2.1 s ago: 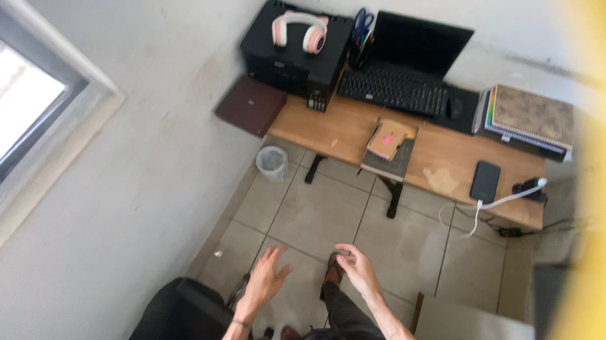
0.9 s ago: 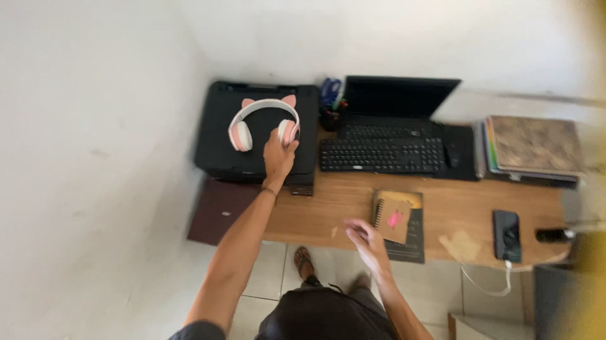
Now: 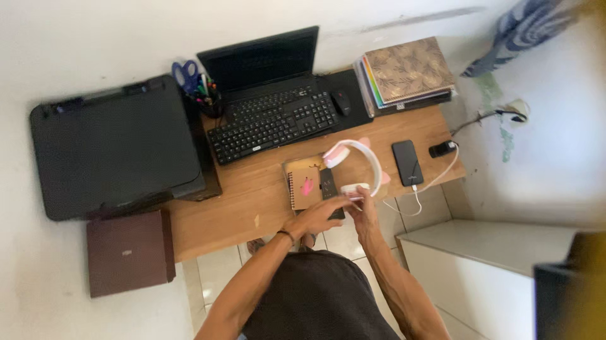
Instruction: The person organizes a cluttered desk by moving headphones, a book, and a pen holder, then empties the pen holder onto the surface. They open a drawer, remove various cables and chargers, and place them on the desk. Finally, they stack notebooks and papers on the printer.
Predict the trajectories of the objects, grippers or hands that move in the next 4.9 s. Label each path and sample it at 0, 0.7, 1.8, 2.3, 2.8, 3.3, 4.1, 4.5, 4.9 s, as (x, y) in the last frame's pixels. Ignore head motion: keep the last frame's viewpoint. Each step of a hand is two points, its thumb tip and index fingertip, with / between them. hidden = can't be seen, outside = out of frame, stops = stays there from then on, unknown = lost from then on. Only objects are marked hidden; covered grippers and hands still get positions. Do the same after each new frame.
black scanner lid: (116, 151) (109, 156) (44, 85) (61, 47) (52, 48) (47, 59) stops
black mesh pen holder: (210, 103) (210, 103) (210, 103) (210, 103) (210, 103) (210, 103) (201, 100) (204, 95) (205, 87)
bunch of colored pens, ruler and blue scissors: (194, 82) (194, 82) (194, 82) (194, 82) (194, 82) (194, 82) (185, 72) (188, 71) (191, 67)
left hand: (340, 225)/(349, 199) (134, 202)/(128, 198) (7, 86)/(23, 90) (42, 38)/(19, 20) (31, 60)/outside (154, 209)/(154, 197) (187, 223)/(193, 217) (189, 234)/(192, 228) (212, 241)/(214, 235)
right hand: (360, 189)/(353, 191) (256, 181)/(254, 172) (111, 122)/(93, 94) (164, 144)/(159, 121) (173, 158)/(169, 135) (202, 185)/(203, 164) (206, 115)/(198, 99) (209, 108)/(200, 97) (208, 96)/(205, 96)

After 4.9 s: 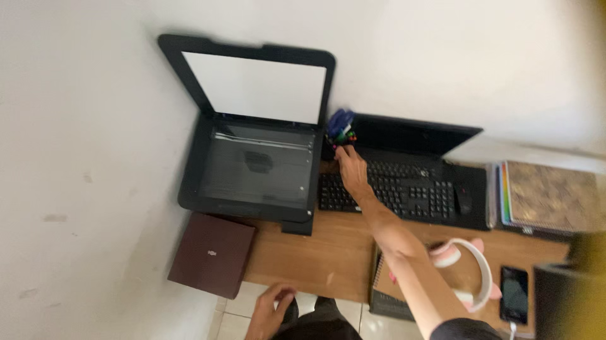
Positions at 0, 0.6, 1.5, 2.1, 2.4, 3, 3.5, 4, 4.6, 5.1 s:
black mesh pen holder: (340, 144) (338, 248) (334, 281) (296, 284) (273, 297) (261, 301) (270, 301) (301, 314) outside outside
bunch of colored pens, ruler and blue scissors: (341, 127) (344, 216) (381, 265) (383, 267) (343, 263) (332, 252) (328, 256) stops
bunch of dark pens and black scissors: hidden hidden hidden (301, 270) (277, 283) (266, 286) (276, 285) (305, 288) (429, 338) (508, 296)
few yellow pencils: hidden hidden hidden hidden (266, 285) (257, 289) (266, 286) (293, 287) (370, 306) (442, 324)
left hand: (291, 294)/(293, 288) (351, 262)/(333, 210) (332, 300)/(342, 250) (300, 302)/(300, 261) (281, 315)/(278, 273) (274, 313)/(265, 275) (281, 314)/(275, 275) (307, 320)/(304, 277) outside/(419, 301) outside/(464, 308)
right hand: (340, 155)/(339, 154) (350, 260)/(360, 244) (369, 251)/(380, 243) (405, 259)/(404, 259) (360, 251)/(358, 251) (361, 246)/(363, 243) (339, 286)/(345, 277) (333, 293)/(332, 283) outside/(441, 338) (541, 305)/(533, 304)

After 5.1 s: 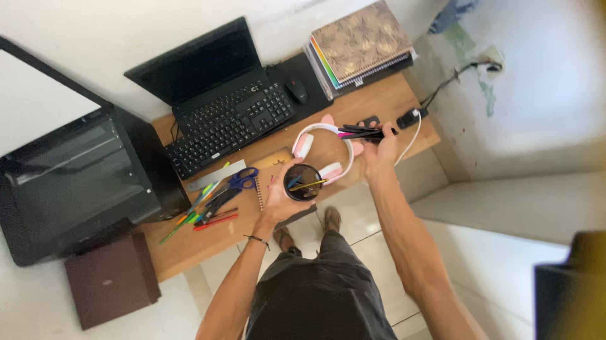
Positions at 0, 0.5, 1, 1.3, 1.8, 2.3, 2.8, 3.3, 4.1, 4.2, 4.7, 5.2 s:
black mesh pen holder: (302, 182) (292, 163) (285, 154) (259, 144) (251, 174) (235, 216) (224, 231) (198, 274) (177, 290) (178, 285) (213, 256) (235, 228)
bunch of dark pens and black scissors: (365, 133) (351, 107) (346, 99) stops
few yellow pencils: (306, 185) (297, 160) (296, 152) (285, 142) (285, 142) (281, 139) (263, 133) stops
small silver stapler: hidden hidden hidden hidden hidden (291, 139) (272, 157) stops
small brown spiral notebook with pink design: (270, 184) (270, 184) (270, 184) (270, 184) (270, 184) (270, 184) (264, 178) (279, 190) (71, 221) (8, 219) outside outside
dark paperback book with sunset cover: (282, 179) (282, 179) (282, 179) (282, 179) (282, 179) (282, 179) (282, 179) (282, 179) (282, 179) (282, 179) (272, 185) (271, 187)
left hand: (314, 202)/(303, 161) (309, 173)/(282, 141) (291, 165)/(282, 126) (263, 164)/(266, 122) (271, 183)/(237, 161) (253, 218)/(216, 217) (238, 237)/(206, 232) (207, 286)/(173, 279) (182, 303)/(145, 296) (185, 300)/(146, 291) (220, 271)/(195, 243) (240, 245)/(217, 218)
right hand: (390, 124)/(384, 127) (365, 93)/(361, 95) (300, 128)/(284, 133) (291, 134)/(282, 136) (295, 139)/(290, 137) (289, 142)/(285, 133) (262, 184)/(276, 161) (284, 196)/(293, 187) (61, 234)/(74, 207) (38, 231)/(38, 200) (273, 204)/(290, 186) (283, 198)/(296, 185)

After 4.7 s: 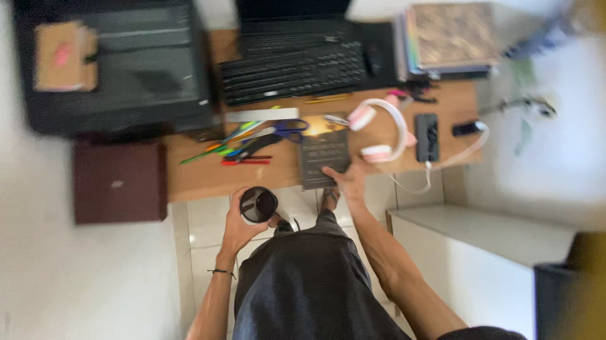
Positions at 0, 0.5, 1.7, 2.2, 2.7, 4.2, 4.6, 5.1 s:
black mesh pen holder: (258, 205) (283, 183) (285, 159) stops
dark paperback book with sunset cover: (324, 152) (323, 153) (346, 201) (395, 172) (395, 162) (392, 172) (403, 166) (418, 169)
black smartphone: (427, 138) (427, 138) (427, 138) (427, 138) (426, 140) (443, 133) (448, 51) (392, 37)
left hand: (269, 220)/(249, 188) (289, 200)/(272, 168) (324, 210)/(322, 203) (388, 182)/(381, 168) (389, 174)/(380, 159) (380, 182)/(372, 171) (392, 181)/(378, 169) (411, 184)/(396, 177)
right hand: (324, 170)/(344, 157) (337, 166)/(351, 157) (375, 206)/(369, 193) (437, 171)/(434, 167) (437, 169)/(442, 163) (440, 145)/(455, 128) (444, 67)/(462, 47) (386, 53)/(402, 44)

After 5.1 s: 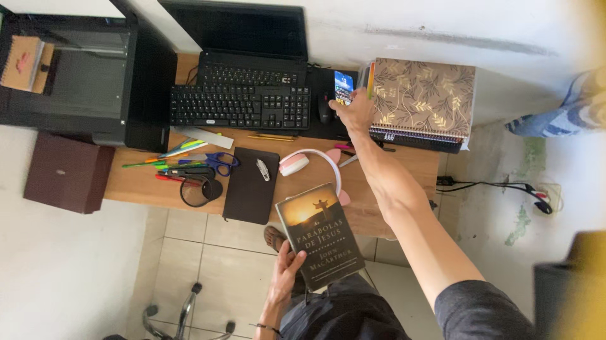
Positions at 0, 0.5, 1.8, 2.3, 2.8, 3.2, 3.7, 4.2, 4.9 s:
dark paperback book with sunset cover: (320, 236) (336, 200) (387, 200) (384, 193) stops
black charger with white cable: (410, 197) (410, 197) (445, 207) (392, 196) (399, 195) (410, 196) (413, 186) stops
maroon box lid: (62, 173) (62, 173) (62, 173) (62, 173) (62, 173) (62, 173) (62, 173) (62, 173) (49, 178)
left hand: (304, 251)/(301, 237) (321, 210)/(318, 198) (361, 201)/(360, 179) (301, 246)/(302, 236) (275, 261)/(272, 249) (269, 257)/(267, 247) (237, 267)/(233, 256) (91, 223)/(100, 226) (55, 209)/(61, 211)
right hand: (333, 104)/(354, 97) (421, 176)/(411, 162) (439, 211)/(442, 196) (399, 211)/(402, 185) (398, 210)/(411, 185) (405, 212)/(419, 184) (430, 219)/(425, 184) (268, 196)/(270, 183) (69, 218)/(28, 202)

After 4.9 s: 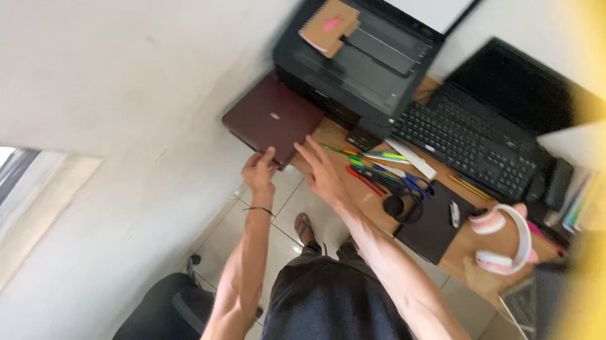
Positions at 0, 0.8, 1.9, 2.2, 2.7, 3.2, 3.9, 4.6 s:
maroon box lid: (274, 117) (524, 159) (502, 162) stops
brown paper envelope: hidden (331, 121) (291, 117) (290, 110) (442, 209) (490, 269) (474, 263) (474, 263)
coiled black cable: hidden hidden hidden hidden (326, 128) (326, 128) (307, 119) (291, 122)
left hand: (271, 149)/(265, 151) (442, 181)/(440, 158) (278, 137)/(269, 137) (277, 130)/(273, 126) (387, 174)/(389, 161) (311, 165)/(313, 156) (293, 140)/(298, 120) (288, 128)/(292, 121)
right hand: (310, 175)/(298, 144) (527, 195)/(522, 196) (410, 178)/(417, 173) (336, 167)/(340, 158) (430, 218)/(421, 220) (472, 261)/(463, 265) (423, 263)/(431, 264) (317, 167)/(323, 151)

